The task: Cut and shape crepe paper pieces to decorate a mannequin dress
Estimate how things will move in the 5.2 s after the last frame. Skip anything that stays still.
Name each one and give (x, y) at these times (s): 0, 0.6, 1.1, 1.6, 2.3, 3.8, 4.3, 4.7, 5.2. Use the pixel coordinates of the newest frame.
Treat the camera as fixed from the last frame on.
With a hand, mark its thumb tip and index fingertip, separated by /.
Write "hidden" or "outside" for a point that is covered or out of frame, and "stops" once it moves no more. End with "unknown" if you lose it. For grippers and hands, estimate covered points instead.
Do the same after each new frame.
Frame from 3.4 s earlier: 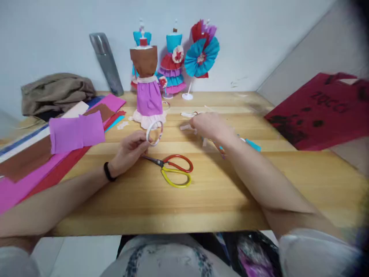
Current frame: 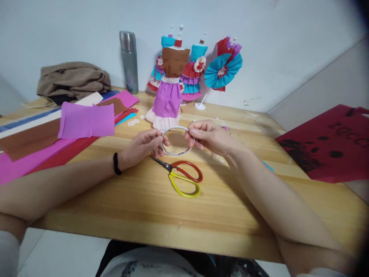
white tape roll: (176, 141) (175, 139) (176, 140) (173, 141) (174, 141) (175, 136) (173, 137) (171, 140) (171, 134)
left hand: (166, 137)/(166, 144) (170, 146)/(168, 153) (169, 148)/(170, 143) (164, 143)/(165, 135) (161, 136)/(163, 139) (159, 137)/(162, 132) (158, 137)/(161, 136) (158, 138)/(168, 132) (159, 135)/(164, 135)
right hand: (185, 132)/(186, 139) (187, 136)/(184, 137) (182, 134)/(186, 140) (181, 138)/(184, 146) (180, 135)/(187, 144) (185, 137)/(186, 142) (182, 138)/(185, 145) (177, 141)/(183, 149) (181, 141)/(179, 147)

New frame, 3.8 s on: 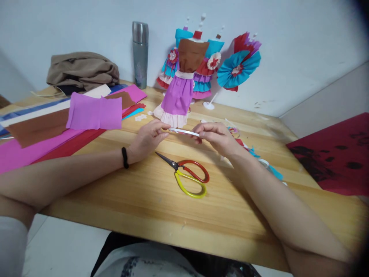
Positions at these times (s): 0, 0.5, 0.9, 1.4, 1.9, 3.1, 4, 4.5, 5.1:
white tape roll: (184, 133) (182, 134) (180, 137) (180, 131) (179, 138) (180, 141) (178, 134) (179, 136) (178, 139)
left hand: (166, 134)/(170, 129) (165, 134)/(168, 132) (166, 134)/(176, 129) (168, 131)/(172, 132) (168, 134)/(175, 134) (169, 138)/(180, 135) (165, 131)/(168, 129) (168, 132)/(172, 134) (173, 141)/(175, 138)
right hand: (195, 135)/(195, 140) (193, 136)/(194, 143) (186, 138)/(192, 147) (191, 139)/(188, 145) (199, 139)/(187, 136) (185, 139)/(187, 147) (187, 141)/(185, 141) (190, 137)/(187, 140) (184, 136)/(188, 142)

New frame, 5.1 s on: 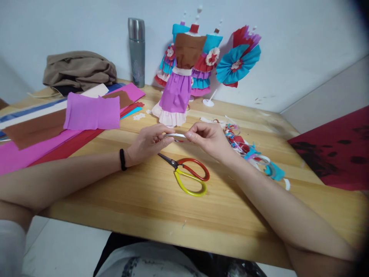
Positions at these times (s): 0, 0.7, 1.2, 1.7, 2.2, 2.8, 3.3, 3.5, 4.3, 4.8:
left hand: (172, 139)/(174, 136) (171, 137)/(170, 140) (172, 140)/(178, 139) (171, 141)/(176, 140) (170, 142)/(171, 146) (169, 144)/(169, 147) (169, 139)/(170, 142) (169, 139)/(173, 137) (168, 139)/(168, 140) (167, 143)/(166, 146)
right hand: (182, 134)/(188, 140) (179, 142)/(179, 143) (179, 141)/(181, 147) (178, 142)/(179, 149) (176, 144)/(178, 151) (175, 144)/(177, 152) (178, 142)/(179, 149) (178, 142)/(178, 149) (176, 144)/(177, 151) (175, 145)/(177, 153)

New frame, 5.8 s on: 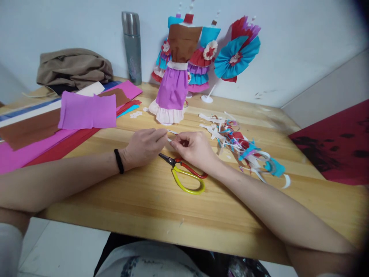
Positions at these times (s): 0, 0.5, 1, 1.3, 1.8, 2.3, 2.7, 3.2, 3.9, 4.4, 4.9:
white tape roll: (171, 136) (170, 136) (170, 135) (171, 135) (171, 135) (171, 135) (173, 135) (172, 136) (177, 137) (174, 127) (176, 125)
left hand: (162, 140)/(164, 140) (161, 143)/(163, 143) (162, 141)/(161, 145) (161, 140)/(158, 145) (159, 139)/(159, 139) (163, 140)/(160, 143) (165, 141)/(161, 146) (165, 141)/(161, 146) (165, 138)/(158, 144) (159, 126)/(154, 133) (160, 126)/(152, 134)
right hand: (171, 142)/(174, 151) (170, 144)/(170, 149) (170, 143)/(171, 150) (171, 142)/(172, 149) (172, 141)/(172, 147) (171, 143)/(172, 148) (172, 142)/(173, 147) (171, 143)/(173, 148) (181, 132)/(176, 135) (189, 126)/(182, 132) (188, 127)/(182, 130)

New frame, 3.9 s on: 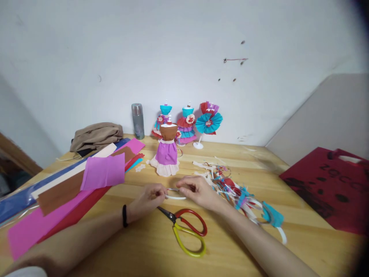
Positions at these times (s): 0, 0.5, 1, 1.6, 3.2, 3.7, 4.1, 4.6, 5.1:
white tape roll: (176, 193) (173, 185) (174, 182) (176, 190) (170, 199) (168, 197) (165, 194) (165, 189) (174, 192)
scissors with red and yellow handles: (182, 224) (182, 224) (182, 224) (182, 224) (182, 224) (182, 224) (182, 224) (184, 229) (214, 211)
left hand: (166, 195)/(161, 200) (160, 184)/(157, 190) (161, 185)/(156, 191) (164, 192)/(156, 196) (159, 199)/(156, 204) (161, 195)/(160, 198) (162, 192)/(157, 195) (163, 185)/(158, 190) (164, 187)/(159, 188)
right hand: (178, 189)/(175, 190) (183, 186)/(179, 187) (183, 184)/(180, 185) (184, 187)/(180, 188) (168, 120)/(167, 120) (167, 118)/(167, 121) (177, 146)/(174, 148) (199, 237)/(175, 220) (202, 224)/(209, 207)

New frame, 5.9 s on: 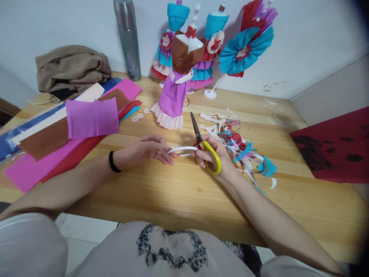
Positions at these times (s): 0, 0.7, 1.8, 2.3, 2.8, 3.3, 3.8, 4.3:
white tape roll: (183, 152) (179, 145) (181, 149) (184, 144) (182, 142) (180, 138) (170, 146) (166, 150)
scissors with red and yellow handles: (204, 147) (222, 140) (198, 173) (194, 168) (190, 164) (191, 170) (190, 185) (192, 184)
left hand: (168, 149)/(161, 150) (167, 148)/(164, 151) (172, 149)/(168, 154) (174, 151)/(173, 158) (175, 150)/(168, 156) (172, 149)/(161, 155) (161, 155)/(153, 154) (163, 152)/(161, 153)
right hand: (193, 153)/(198, 143) (223, 140)/(214, 139) (205, 162)/(184, 174) (196, 161)/(180, 164) (187, 161)/(178, 162) (193, 164)/(178, 170) (195, 188)/(185, 179) (177, 158)/(173, 154)

